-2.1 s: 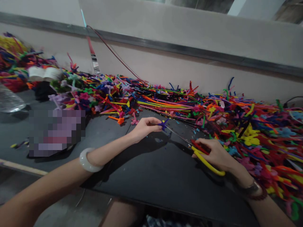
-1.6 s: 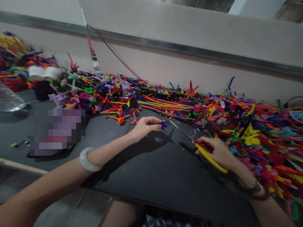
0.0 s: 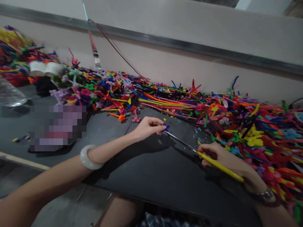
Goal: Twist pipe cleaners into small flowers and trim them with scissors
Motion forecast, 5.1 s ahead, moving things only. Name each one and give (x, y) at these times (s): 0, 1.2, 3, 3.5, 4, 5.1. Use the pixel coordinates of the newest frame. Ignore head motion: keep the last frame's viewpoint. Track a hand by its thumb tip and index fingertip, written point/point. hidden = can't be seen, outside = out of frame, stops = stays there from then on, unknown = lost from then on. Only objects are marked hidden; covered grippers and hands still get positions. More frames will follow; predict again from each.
scissors with red and yellow handles: (199, 153) (196, 148) (200, 133) (200, 133) (200, 133) (193, 130)
small purple pipe cleaner flower: (166, 127) (165, 123) (167, 127) (168, 128) (168, 129) (161, 118)
left hand: (166, 127)/(166, 128) (165, 126)/(165, 123) (161, 119)/(166, 125) (163, 119)/(166, 126) (164, 125)/(168, 126) (161, 121)/(160, 118)
right hand: (199, 162)/(202, 161) (195, 156)/(202, 152) unknown

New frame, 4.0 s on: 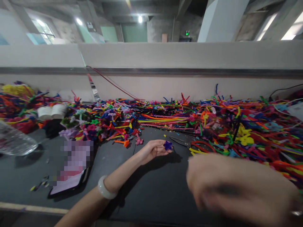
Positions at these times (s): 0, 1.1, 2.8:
small purple pipe cleaner flower: (168, 146) (160, 137) (156, 136)
left hand: (164, 143)/(167, 143) (161, 140)/(158, 137) (156, 137)/(157, 133)
right hand: (208, 203)/(197, 202) (186, 145)/(189, 140) (188, 149)/(188, 141)

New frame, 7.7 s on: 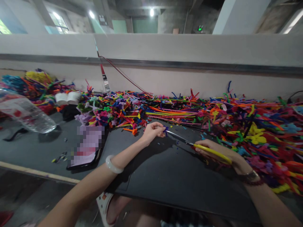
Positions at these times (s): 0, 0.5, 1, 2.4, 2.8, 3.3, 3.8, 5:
scissors with red and yellow handles: (196, 146) (195, 142) (195, 144) (194, 138) stops
left hand: (166, 128)/(163, 127) (164, 126)/(164, 125) (165, 127)/(164, 125) (156, 119)/(162, 124) (156, 119)/(165, 124) (158, 120)/(165, 125) (163, 129)/(167, 122) (164, 126)/(164, 126)
right hand: (194, 149)/(201, 155) (193, 148)/(197, 148) (193, 149)/(197, 149) (192, 141)/(198, 138) (190, 143)/(196, 137) stops

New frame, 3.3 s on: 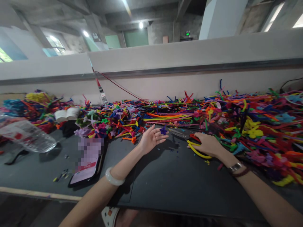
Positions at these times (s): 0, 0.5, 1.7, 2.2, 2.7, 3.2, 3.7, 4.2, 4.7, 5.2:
small purple pipe cleaner flower: (164, 131) (163, 132) (160, 131) (160, 129) (160, 129) (160, 130) (161, 130) (161, 130) (162, 129) (158, 128)
left hand: (155, 126)/(161, 130) (161, 134)/(163, 126) (160, 130)/(161, 130) (160, 131)/(158, 128) (160, 131)/(159, 129) (161, 132)/(160, 130) (161, 131)/(160, 129) (161, 131)/(161, 130) (159, 129)/(161, 130) (157, 132)/(157, 128)
right hand: (189, 145)/(194, 138) (189, 145)/(194, 138) (189, 144)/(193, 138) (187, 150)/(190, 142) (188, 149)/(190, 141) (187, 149)/(190, 143) (187, 149)/(190, 144) (186, 149)/(191, 147) (188, 147)/(192, 141) (189, 146)/(194, 141)

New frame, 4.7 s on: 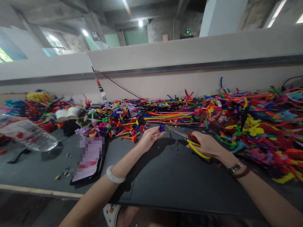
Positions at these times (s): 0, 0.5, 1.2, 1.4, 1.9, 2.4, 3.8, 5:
small purple pipe cleaner flower: (162, 128) (158, 127) (159, 128) (158, 129) (134, 111) hidden hidden hidden
long pink pipe cleaner: hidden hidden hidden hidden hidden (172, 124) (171, 124) (179, 129)
left hand: (159, 128)/(161, 128) (158, 131)/(157, 126) (158, 130)/(157, 130) (157, 130)/(157, 131) (138, 120)/(139, 116) (157, 123)/(158, 121) (171, 130)/(171, 132) (174, 142)/(173, 144)
right hand: (188, 145)/(193, 140) (189, 144)/(194, 139) (189, 144)/(195, 141) (189, 144)/(196, 141) (189, 143)/(196, 141) (189, 144)/(196, 141) (190, 144)/(195, 140) (187, 133)/(185, 126)

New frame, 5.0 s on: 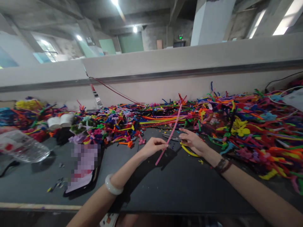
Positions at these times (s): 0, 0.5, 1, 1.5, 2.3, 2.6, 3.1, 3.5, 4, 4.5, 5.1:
long pink pipe cleaner: (173, 132) (172, 136) (172, 141) (175, 137) (186, 136) (183, 137) (184, 138) (186, 137) (185, 132) (174, 149) (172, 171)
left hand: (168, 146)/(168, 148) (168, 148)/(168, 150) (169, 151)/(169, 152) (169, 149)/(169, 151) (156, 140)/(153, 122) (160, 142)/(156, 123) (156, 138)/(155, 123) (158, 142)/(159, 124) (167, 147)/(169, 147) (171, 165)/(173, 162) (175, 157)/(179, 156)
right hand: (180, 136)/(179, 129) (181, 136)/(179, 128) (176, 144)/(174, 129) (178, 138)/(177, 137) (181, 135)/(177, 134) (181, 135)/(176, 134) (180, 135)/(176, 134) (181, 136)/(176, 134) (180, 136)/(176, 137) (181, 135)/(179, 133) (176, 144)/(176, 143)

